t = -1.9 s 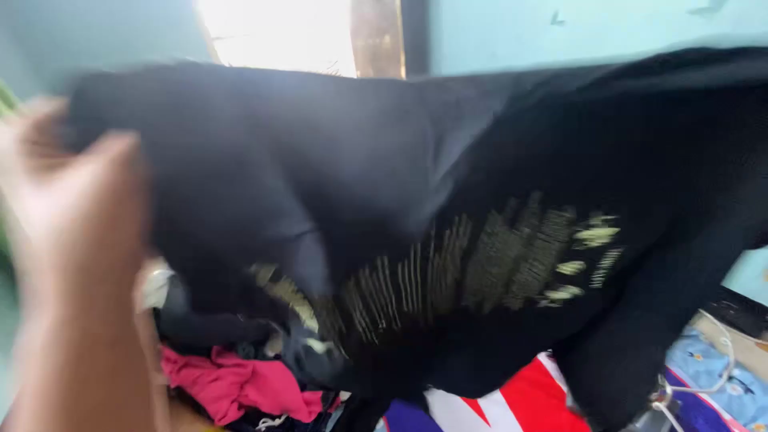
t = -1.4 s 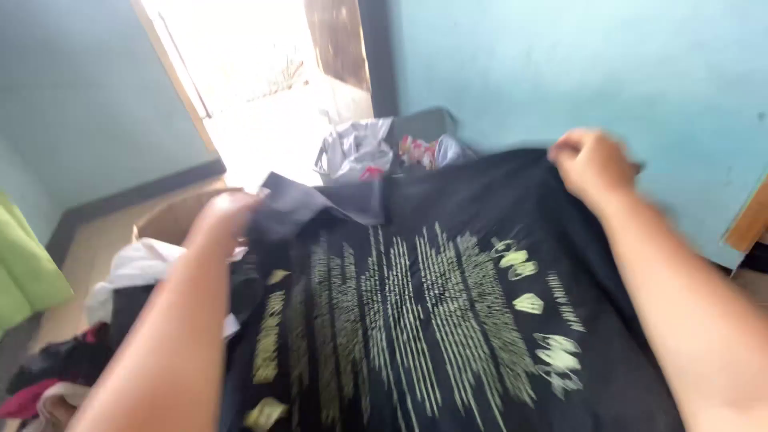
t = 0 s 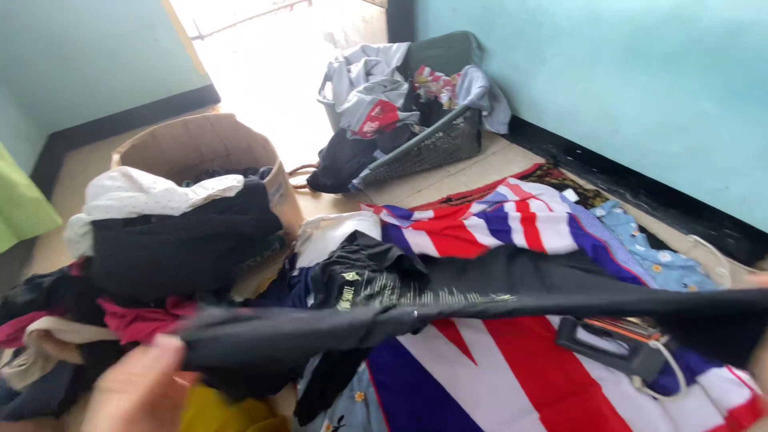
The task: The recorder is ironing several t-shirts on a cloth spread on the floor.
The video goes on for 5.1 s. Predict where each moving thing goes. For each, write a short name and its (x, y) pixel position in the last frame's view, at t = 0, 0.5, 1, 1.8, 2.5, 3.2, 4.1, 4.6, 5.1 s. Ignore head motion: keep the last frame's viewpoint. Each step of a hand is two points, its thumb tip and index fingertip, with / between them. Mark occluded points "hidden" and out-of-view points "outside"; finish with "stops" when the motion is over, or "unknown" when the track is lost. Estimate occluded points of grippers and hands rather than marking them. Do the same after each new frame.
black t-shirt with green print: (462, 306) (467, 215) (404, 183) (433, 308) (439, 314) (440, 313) (427, 298) (421, 301) (419, 292)
gray and orange clothes iron: (612, 342) (612, 342) (612, 342) (612, 342) (612, 342) (668, 311) (398, 338) (524, 340) (443, 310)
left hand: (190, 369)/(192, 350) (260, 146)/(240, 120) (172, 207)/(196, 196) (299, 372)/(276, 359) (363, 410)/(378, 385) (351, 422)/(355, 387) (280, 324)/(282, 327) stops

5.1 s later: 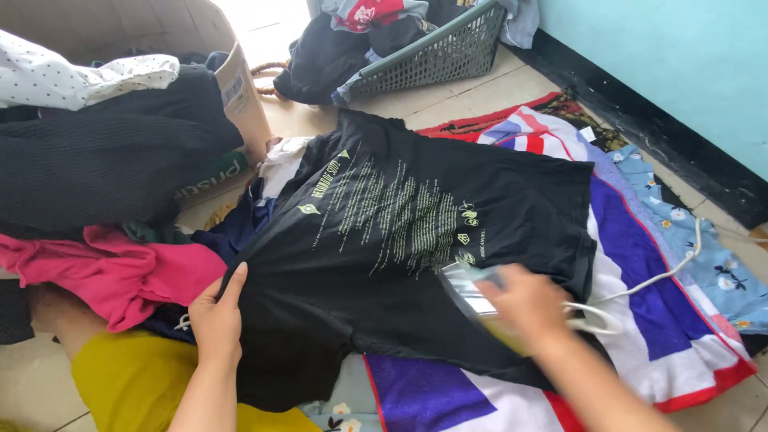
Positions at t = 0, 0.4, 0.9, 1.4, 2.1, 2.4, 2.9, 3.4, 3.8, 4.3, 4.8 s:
black t-shirt with green print: (420, 246) (420, 250) (421, 254) (425, 252) (422, 252) (423, 251) (421, 257) (424, 249) (432, 252) (424, 253) (420, 276)
gray and orange clothes iron: (492, 302) (550, 309) (617, 351) (383, 317) (359, 311) (405, 319) (546, 326) (534, 294) (537, 346) (605, 349) (700, 275)
left hand: (240, 270)/(244, 268) (242, 271)/(244, 269) (244, 271)/(247, 269) (250, 272)/(255, 278) (246, 274)/(233, 289) (247, 279)/(234, 294) (246, 281)/(235, 299) (245, 281)/(233, 297) (354, 301)/(358, 267) (425, 361)/(444, 313) (379, 379)/(401, 359)
right hand: (476, 287)/(497, 284) (536, 278)/(567, 287) (605, 318)/(639, 334) (372, 318)/(394, 291) (345, 313)/(371, 297) (395, 312)/(418, 301) (535, 295)/(564, 305) (518, 273)/(547, 280) (531, 322)/(557, 330) (599, 308)/(632, 326) (648, 304)/(658, 283)

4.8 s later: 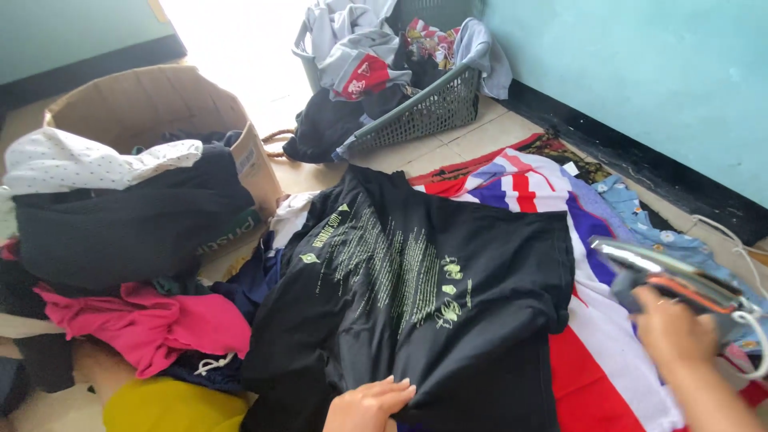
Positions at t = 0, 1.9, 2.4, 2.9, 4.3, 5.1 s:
black t-shirt with green print: (414, 306) (366, 150) (418, 170) (463, 80) (429, 279) (427, 277)
gray and orange clothes iron: (672, 286) (650, 330) (650, 330) (650, 330) (650, 330) (469, 381)
left hand: (383, 409)/(403, 388) outside outside (221, 54)/(225, 39) (303, 380)/(277, 352) (371, 371)/(360, 332)
right hand: (636, 318)/(642, 298) outside outside outside (599, 345)/(605, 332) (466, 364)/(482, 350)

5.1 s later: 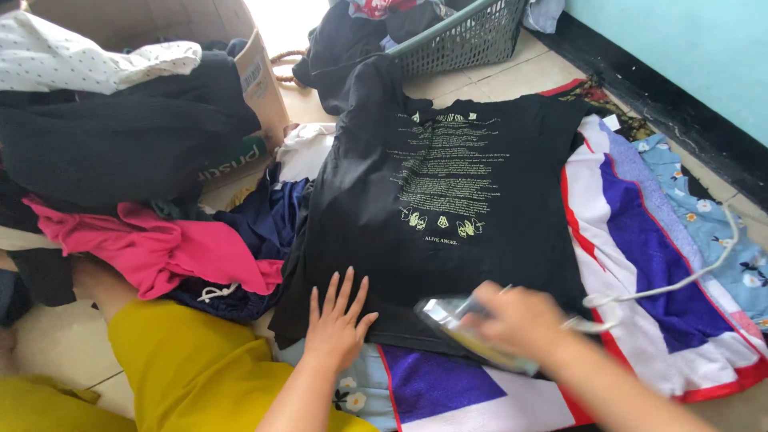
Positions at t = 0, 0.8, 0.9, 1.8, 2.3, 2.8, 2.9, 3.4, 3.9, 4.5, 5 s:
black t-shirt with green print: (438, 228) (438, 228) (438, 228) (438, 228) (438, 228) (438, 228) (438, 228) (438, 228) (438, 228) (436, 237) (441, 245)
gray and orange clothes iron: (478, 332) (416, 332) (436, 319) (542, 277) (462, 297) (508, 243) (488, 266) (540, 228) (553, 295) (614, 289) (652, 274)
left hand: (374, 314)/(365, 276) (360, 319)/(355, 285) (355, 319)/(353, 287) (434, 322)/(430, 283) (429, 340)/(374, 269) (422, 345)/(364, 279) (422, 345)/(364, 279) (393, 315)/(366, 281) (446, 309)/(451, 289) (427, 308)/(427, 302) unknown
right hand: (472, 316)/(489, 305) (411, 326)/(428, 308) (425, 311)/(445, 299) (529, 254)/(555, 250) (453, 295)/(472, 286) (493, 228)/(514, 232) (481, 261)/(502, 261) (523, 213)/(545, 213) (546, 298)/(566, 302) (610, 273)/(609, 276) (587, 283)/(601, 264)

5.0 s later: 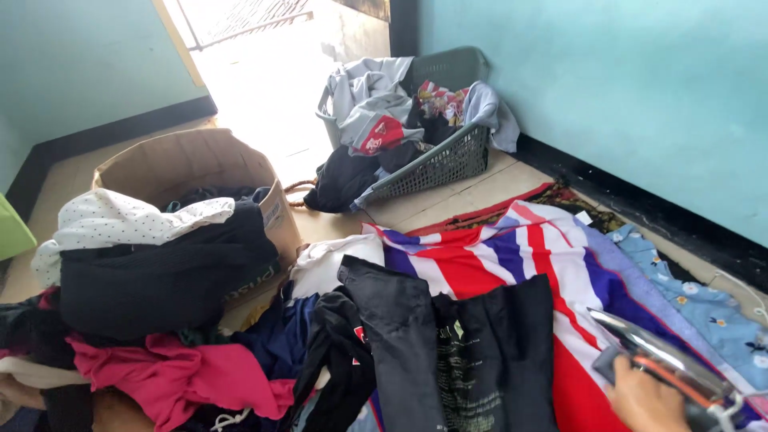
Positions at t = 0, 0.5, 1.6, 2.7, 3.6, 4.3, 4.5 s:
black t-shirt with green print: (449, 350) (455, 362) (466, 293) (421, 274) (415, 244) (370, 231) (361, 225)
gray and orange clothes iron: (660, 374) (648, 386) stops
right hand: (606, 381)/(615, 359) (458, 315)/(459, 282) (525, 84)/(518, 55) outside outside/(356, 12) (429, 108)/outside (437, 90)/(421, 70)

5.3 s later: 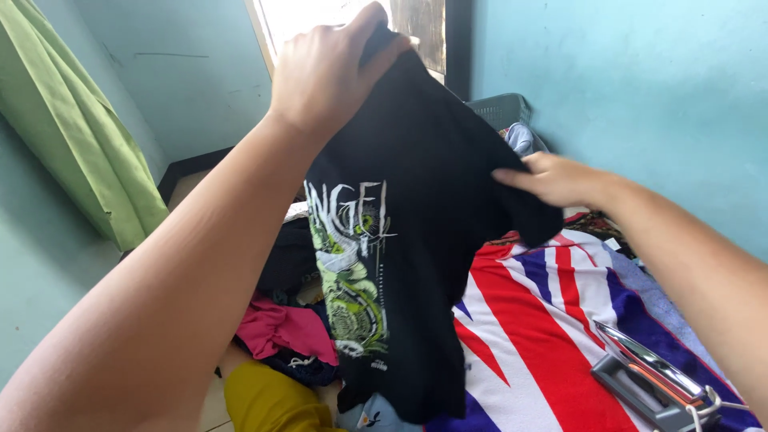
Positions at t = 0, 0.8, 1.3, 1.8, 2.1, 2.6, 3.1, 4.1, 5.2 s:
black t-shirt with green print: (402, 240) (421, 206) (465, 231) (539, 204) (479, 343) (474, 338) (464, 334) (464, 301) (458, 406)
left hand: (411, 45)/(370, 29) (342, 21)/(326, 23) (411, 82)/(397, 65) (400, 187)/(397, 164) (366, 410)/(383, 393) outside/(451, 429) (388, 406)/(389, 393) (280, 258)/(286, 263) (303, 385)/(288, 385)
right hand: (498, 176)/(500, 184) (647, 75)/(639, 75) (644, 105)/(661, 92) (761, 252)/(760, 246) outside (457, 337)/(444, 337) (511, 371)/(495, 347) (652, 341)/(650, 341) outside

